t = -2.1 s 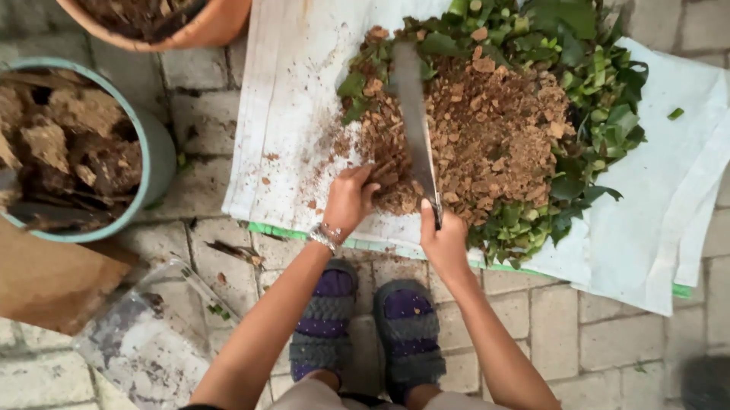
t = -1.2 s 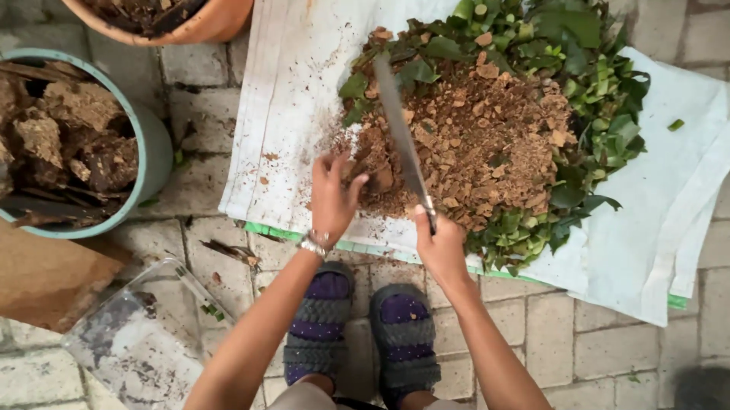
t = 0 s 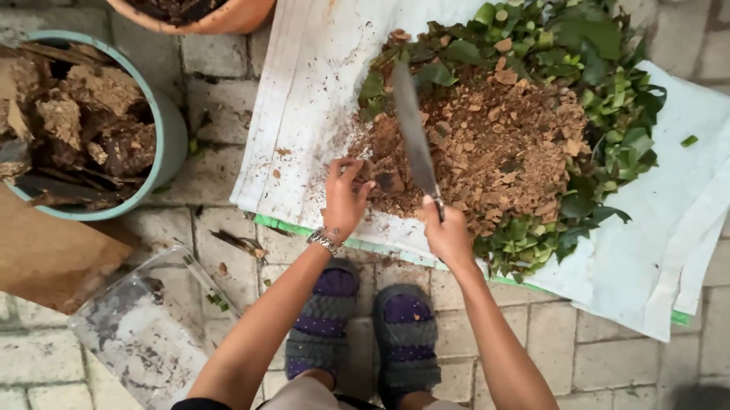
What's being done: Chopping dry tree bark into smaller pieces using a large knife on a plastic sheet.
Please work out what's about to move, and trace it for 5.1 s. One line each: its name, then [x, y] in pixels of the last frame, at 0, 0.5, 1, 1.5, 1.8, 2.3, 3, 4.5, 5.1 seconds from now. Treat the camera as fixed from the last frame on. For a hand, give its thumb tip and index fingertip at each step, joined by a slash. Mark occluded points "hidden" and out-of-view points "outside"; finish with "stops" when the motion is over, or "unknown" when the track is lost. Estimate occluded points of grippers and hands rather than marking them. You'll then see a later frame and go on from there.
large knife with black handle: [419, 148] [403, 158] [399, 156] [401, 167] [402, 156] [398, 162] [420, 169] [442, 226] [443, 225]
left hand: [371, 184]/[362, 164] [368, 180]/[357, 158] [368, 186]/[356, 168] [365, 184]/[362, 182] [367, 184]/[365, 183] [371, 185]/[369, 185] [381, 192]/[368, 171] [400, 88]/[401, 129] [409, 153]/[404, 145]
right hand: [425, 201]/[429, 230] [413, 200]/[418, 224] [413, 202]/[418, 224] [409, 209]/[412, 230] [418, 206]/[424, 230] [413, 209]/[415, 233] [425, 212]/[424, 234] [426, 274]/[426, 286] [427, 273]/[428, 285]

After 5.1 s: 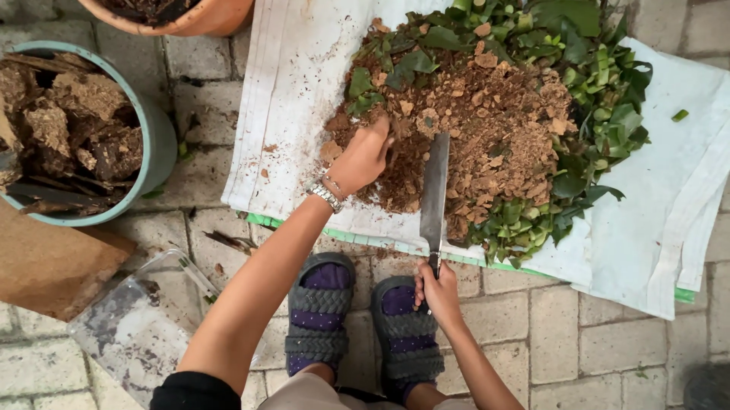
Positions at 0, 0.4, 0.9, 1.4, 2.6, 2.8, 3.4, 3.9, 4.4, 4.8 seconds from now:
large knife with black handle: [433, 213] [434, 212] [426, 177] [404, 158] [376, 161] [372, 163] [394, 171] [404, 205] [438, 195] [493, 177]
pile of chopped bark chips: [477, 134] [477, 134] [477, 134] [477, 134] [477, 134] [477, 134] [477, 134] [464, 137] [464, 137] [456, 146]
left hand: [393, 142]/[388, 134] [401, 162]/[396, 135] [345, 176]/[358, 150] [339, 183]/[336, 150] [309, 176]/[315, 157] [308, 176]/[311, 157] [321, 287]/[321, 250] [328, 215]/[327, 215] [376, 157]/[379, 133] [347, 191]/[352, 181]
right hand: [420, 262]/[422, 274] [422, 261]/[423, 273] [430, 234]/[427, 245] [415, 215]/[418, 235] [395, 207]/[403, 220] [400, 205]/[410, 221] [409, 215]/[415, 231] [444, 251]/[453, 252] [467, 241]/[476, 248] [489, 226]/[492, 250]

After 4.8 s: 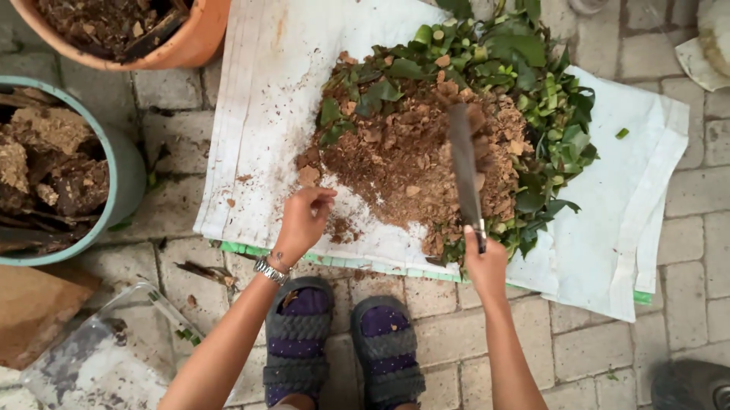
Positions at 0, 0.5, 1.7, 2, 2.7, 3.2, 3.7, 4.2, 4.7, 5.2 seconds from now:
large knife with black handle: [468, 184] [409, 214] [361, 242] [357, 242] [407, 215] [371, 176] [353, 190] [365, 169] [347, 193] [353, 192]
flat tan bark piece with dark edge: hidden hidden outside outside [316, 180] [323, 192] [326, 195] [322, 192] stops
left hand: [328, 203]/[333, 194] [339, 218]/[341, 210] outside outside [303, 198]/[301, 174] [304, 203]/[308, 192] [300, 215]/[309, 197] [309, 207]/[307, 197] stops
right hand: [467, 231]/[471, 255] [422, 264]/[428, 283] [373, 283]/[382, 299] [370, 284]/[378, 299] [408, 266]/[412, 283] [374, 235]/[375, 255] [373, 235]/[379, 248] [373, 232]/[377, 243] [369, 241]/[371, 253] [369, 236]/[373, 251]

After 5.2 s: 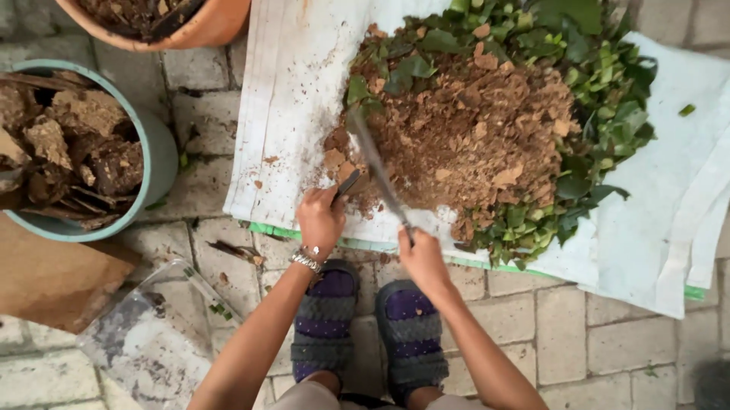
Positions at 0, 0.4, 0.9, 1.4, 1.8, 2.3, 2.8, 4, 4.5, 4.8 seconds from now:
large knife with black handle: [383, 182] [388, 183] [404, 174] [393, 168] [381, 178] [400, 166] [399, 148] [382, 176] [371, 160] [378, 154]
flat tan bark piece with dark edge: [347, 183] [350, 186] [376, 178] [366, 176] [365, 186] [367, 180] [362, 175] [357, 177] stops
left hand: [339, 199]/[336, 191] [338, 202]/[338, 186] [359, 194]/[362, 186] [353, 184]/[344, 178] [364, 196]/[361, 193] [355, 194]/[355, 184] [355, 191]/[355, 185] [356, 188]/[349, 182] [348, 188]/[350, 175] [349, 187]/[349, 179]
right hand: [398, 228]/[402, 244] [397, 232]/[403, 249] [415, 231]/[420, 244] [411, 225]/[413, 242] [402, 234]/[403, 246] [411, 224]/[410, 236] [404, 222]/[404, 236] [399, 223]/[404, 232] [390, 222]/[390, 230] [395, 220]/[399, 230]

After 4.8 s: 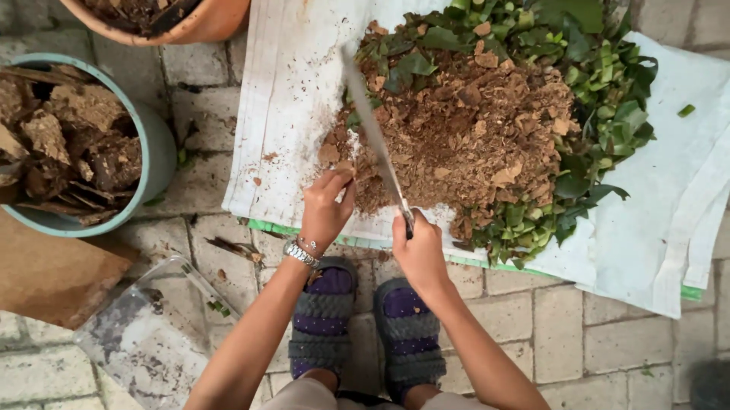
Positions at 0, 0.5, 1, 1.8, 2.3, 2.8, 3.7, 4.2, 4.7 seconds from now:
large knife with black handle: [380, 150] [373, 168] [382, 160] [389, 156] [415, 164] [387, 151] [418, 147] [427, 218] [412, 190]
flat tan bark piece with dark edge: [356, 173] [351, 170] [350, 171] [345, 174] [359, 165] [371, 180] [354, 180] [347, 169] [306, 151]
left hand: [350, 183]/[351, 174] [356, 183]/[357, 173] [355, 186]/[354, 177] [347, 183]/[348, 176] [339, 183]/[331, 165] [351, 192]/[347, 197] [340, 196]/[333, 177] [334, 182]/[335, 177] [292, 172]/[294, 166]
right hand: [396, 216]/[400, 226] [395, 220]/[400, 230] [398, 220]/[403, 231] [396, 222]/[398, 238] [419, 225]/[422, 241] [402, 211]/[405, 223] [423, 207]/[424, 235] [457, 261]/[466, 280] [449, 235]/[453, 249]

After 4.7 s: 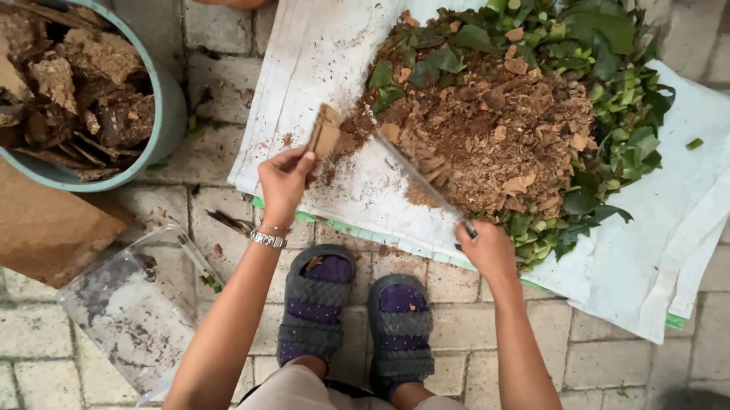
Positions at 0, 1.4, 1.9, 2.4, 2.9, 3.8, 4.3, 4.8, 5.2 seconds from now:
large knife with black handle: [424, 184] [391, 160] [402, 146] [386, 166] [394, 152] [387, 159] [398, 160] [403, 150] [407, 158]
flat tan bark piece with dark edge: [324, 133] [383, 181] [386, 179] [381, 185] [385, 181] [382, 176] [386, 180] [388, 182] [379, 185]
left hand: [308, 153]/[309, 147] [366, 193]/[373, 186] [365, 192]/[375, 181] [366, 199]/[374, 191] [363, 202]/[376, 188] [374, 185]/[378, 182] [378, 190]/[380, 189] [384, 191]/[381, 185] [369, 197]/[366, 187]
right hand: [456, 233]/[458, 247] [409, 205]/[417, 220] [411, 202]/[417, 216] [408, 206]/[420, 221] [408, 202]/[414, 216] [412, 208]/[416, 219] [413, 212]/[417, 229] stops

